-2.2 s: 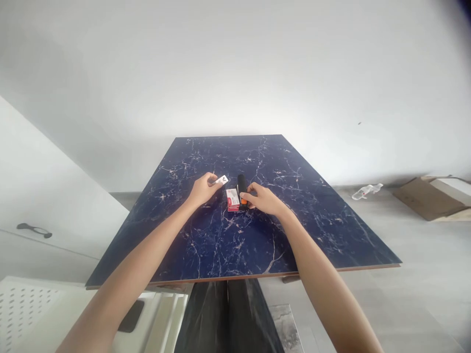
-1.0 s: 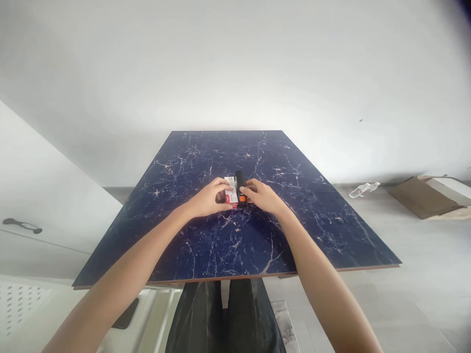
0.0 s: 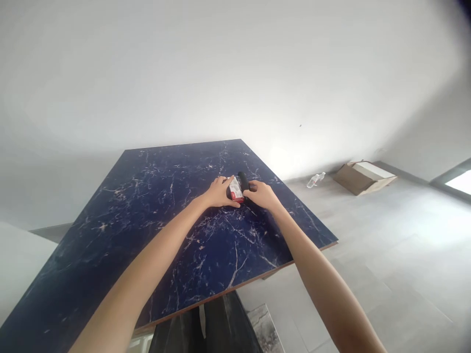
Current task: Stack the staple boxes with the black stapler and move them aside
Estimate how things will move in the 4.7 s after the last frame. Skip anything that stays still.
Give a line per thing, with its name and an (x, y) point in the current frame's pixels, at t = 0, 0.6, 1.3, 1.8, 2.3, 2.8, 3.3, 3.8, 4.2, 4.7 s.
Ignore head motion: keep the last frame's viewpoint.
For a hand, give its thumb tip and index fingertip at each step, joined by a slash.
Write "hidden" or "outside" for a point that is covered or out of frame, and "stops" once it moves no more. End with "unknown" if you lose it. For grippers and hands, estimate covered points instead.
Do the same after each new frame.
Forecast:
black stapler with orange button: (244, 184) (269, 178) (268, 181) (268, 181) (268, 181) (268, 181) (268, 180) (249, 184) (179, 199) (147, 202)
small white staple box: (233, 181) (256, 175) (253, 178) (253, 178) (253, 178) (253, 178) (253, 178) (232, 181) (165, 195) (143, 193)
red and white staple box: (236, 192) (261, 184) (259, 187) (259, 187) (259, 187) (259, 187) (259, 187) (240, 191) (168, 207) (127, 206)
left hand: (240, 206)/(235, 176) (266, 199)/(256, 169) (189, 214)/(197, 210) (190, 216)/(195, 217) (190, 215)/(198, 210) (190, 215)/(196, 205) (143, 211)/(154, 203) (150, 213)/(153, 205) (160, 230)/(155, 200) (138, 210)/(137, 198)
right hand: (246, 192)/(246, 185) (270, 185)/(269, 180) (176, 223)/(167, 209) (178, 230)/(173, 205) (179, 227)/(174, 205) (190, 212)/(175, 207) (268, 171)/(270, 171) (245, 178)/(249, 185) (177, 191)/(186, 193) (164, 183)/(168, 183)

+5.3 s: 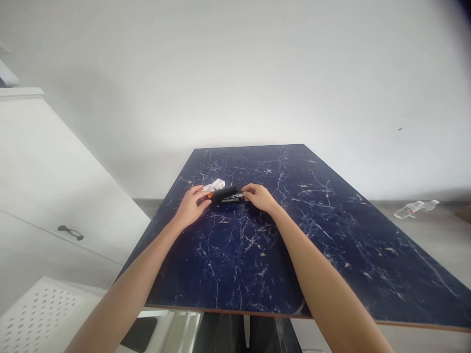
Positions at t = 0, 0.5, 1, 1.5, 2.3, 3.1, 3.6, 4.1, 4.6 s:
red and white staple box: (208, 188) (201, 189) (204, 195) (222, 199) (208, 189) (211, 198) (216, 198) (219, 201) (221, 197)
left hand: (209, 200)/(210, 193) (201, 194)/(197, 182) (197, 188)/(201, 197) (219, 208)/(221, 198) (202, 193)/(202, 185) (208, 197)/(205, 194) (212, 199)/(210, 196) (212, 205)/(211, 199) (213, 200)/(214, 194)
right hand: (246, 193)/(241, 191) (251, 193)/(248, 190) (249, 200)/(245, 196) (228, 195)/(229, 202) (240, 194)/(244, 192) (245, 194)/(242, 190) (239, 188)/(237, 185) (233, 195)/(232, 196) (235, 193)/(237, 190)

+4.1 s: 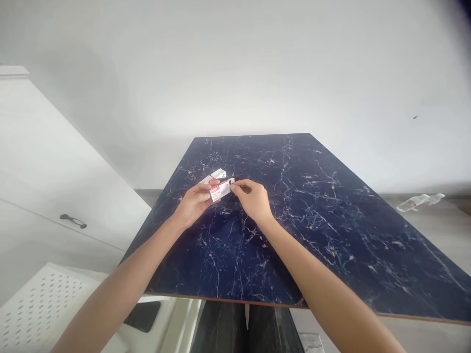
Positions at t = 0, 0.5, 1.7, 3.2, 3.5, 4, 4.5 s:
black stapler with orange button: hidden hidden hidden (226, 184) (229, 185) (237, 205) (232, 207)
small white staple box: (219, 174) (219, 174) (219, 174) (219, 174) (219, 174) (219, 174) (239, 186)
red and white staple box: (220, 191) (222, 187) (220, 186) (231, 227) stops
red and white staple box: (207, 179) (207, 179) (207, 179) (206, 181) (208, 195) (211, 223) (211, 223)
left hand: (212, 195)/(211, 189) (214, 190)/(214, 184) (215, 194)/(214, 186) (207, 183)/(205, 173) (220, 175)/(225, 176) (233, 217)/(238, 202) (228, 212)/(232, 201)
right hand: (234, 184)/(234, 186) (237, 183)/(238, 179) (232, 183)/(227, 181) (243, 187)/(243, 176) (237, 194)/(240, 174) (250, 191)/(239, 183) (243, 187)/(237, 189)

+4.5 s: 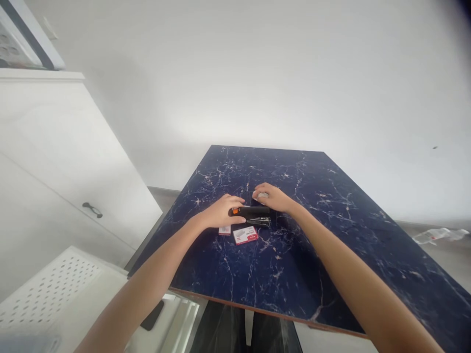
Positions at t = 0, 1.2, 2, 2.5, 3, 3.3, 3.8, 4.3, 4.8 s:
black stapler with orange button: (250, 215) (261, 216) (257, 213) (261, 213) (261, 214) (266, 218) stops
small white staple box: (263, 196) hidden hidden (314, 207) stops
red and white staple box: (246, 234) (246, 234) (246, 234) (246, 234) (250, 236) (270, 213) (267, 212) (257, 208) (255, 206)
left hand: (245, 219)/(248, 209) (243, 212)/(248, 212) (242, 211)/(246, 209) (245, 210)/(247, 209) (244, 211)/(247, 211) (248, 205)/(254, 200) (258, 216)/(263, 203) (249, 207)/(251, 202) (246, 203)/(251, 201)
right hand: (258, 197)/(252, 198) (273, 224)/(272, 218) (272, 222)/(266, 215) (272, 228)/(273, 229) (261, 244)/(256, 231) (274, 225)/(272, 212) (272, 225)/(270, 207) (285, 208)/(278, 203) (278, 212)/(275, 212)

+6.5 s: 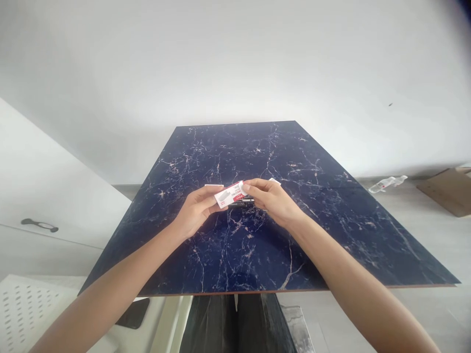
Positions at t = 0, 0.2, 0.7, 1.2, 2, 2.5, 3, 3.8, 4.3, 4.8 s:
black stapler with orange button: (241, 202) (241, 202) (241, 202) (241, 202) (241, 202) (241, 202) (241, 202) (226, 197) (226, 196) (233, 199)
red and white staple box: (230, 194) (230, 191) (230, 199) (233, 239) stops
left hand: (220, 196)/(225, 187) (218, 194)/(222, 186) (220, 198)/(227, 190) (246, 218)/(248, 208) (243, 219)/(241, 218) (226, 197)/(223, 205) (210, 188)/(210, 181) (215, 204)/(220, 187) (225, 210)/(225, 189) (194, 236)/(215, 205)
right hand: (243, 185)/(239, 187) (245, 184)/(239, 188) (244, 187)/(242, 191) (260, 187)/(246, 195) (237, 232)/(226, 228) (239, 203)/(229, 203) (259, 198)/(253, 199) (254, 214)/(250, 206) (242, 204)/(246, 199) (239, 221)/(251, 224)

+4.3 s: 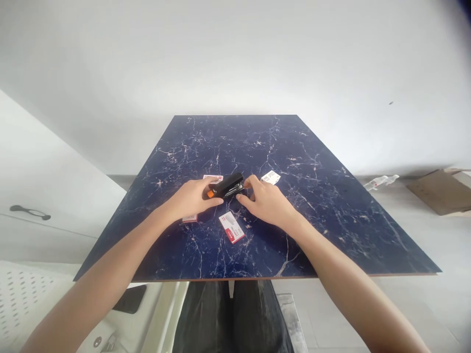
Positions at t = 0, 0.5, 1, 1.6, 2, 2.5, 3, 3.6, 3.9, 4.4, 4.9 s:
small white staple box: (271, 178) (271, 178) (271, 178) (271, 178) (271, 178) (271, 178) (271, 178) (271, 178) (269, 178) (261, 161) (213, 187)
red and white staple box: (231, 227) (231, 227) (231, 227) (236, 231) (237, 233) (234, 239) (230, 240) (221, 203) (222, 196) (223, 203) (221, 207)
red and white staple box: (190, 218) (190, 218) (190, 218) (204, 208) (208, 201) (219, 201) (217, 206) (219, 220) (223, 214) (223, 216) (223, 218)
red and white staple box: (213, 178) (213, 178) (214, 185) (222, 193) (222, 204) (222, 204) (223, 211) (224, 221) (225, 218) (224, 220) (223, 222)
left hand: (224, 201)/(225, 180) (193, 225)/(215, 195) (213, 187)/(216, 183) (218, 211)/(226, 186) (216, 222)/(227, 185) (218, 216)/(222, 196) (228, 220)/(228, 176) (222, 224)/(224, 173) (226, 215)/(226, 181) (225, 214)/(225, 176) (207, 191)/(206, 188)
right hand: (241, 195)/(246, 190) (238, 211)/(251, 214) (241, 203)/(239, 207) (238, 242)/(225, 222) (242, 244)/(228, 230) (240, 253)/(233, 241) (236, 255)/(238, 251) (230, 198)/(226, 186) (260, 179)/(269, 172) (254, 164)/(263, 159) (216, 175)/(219, 178)

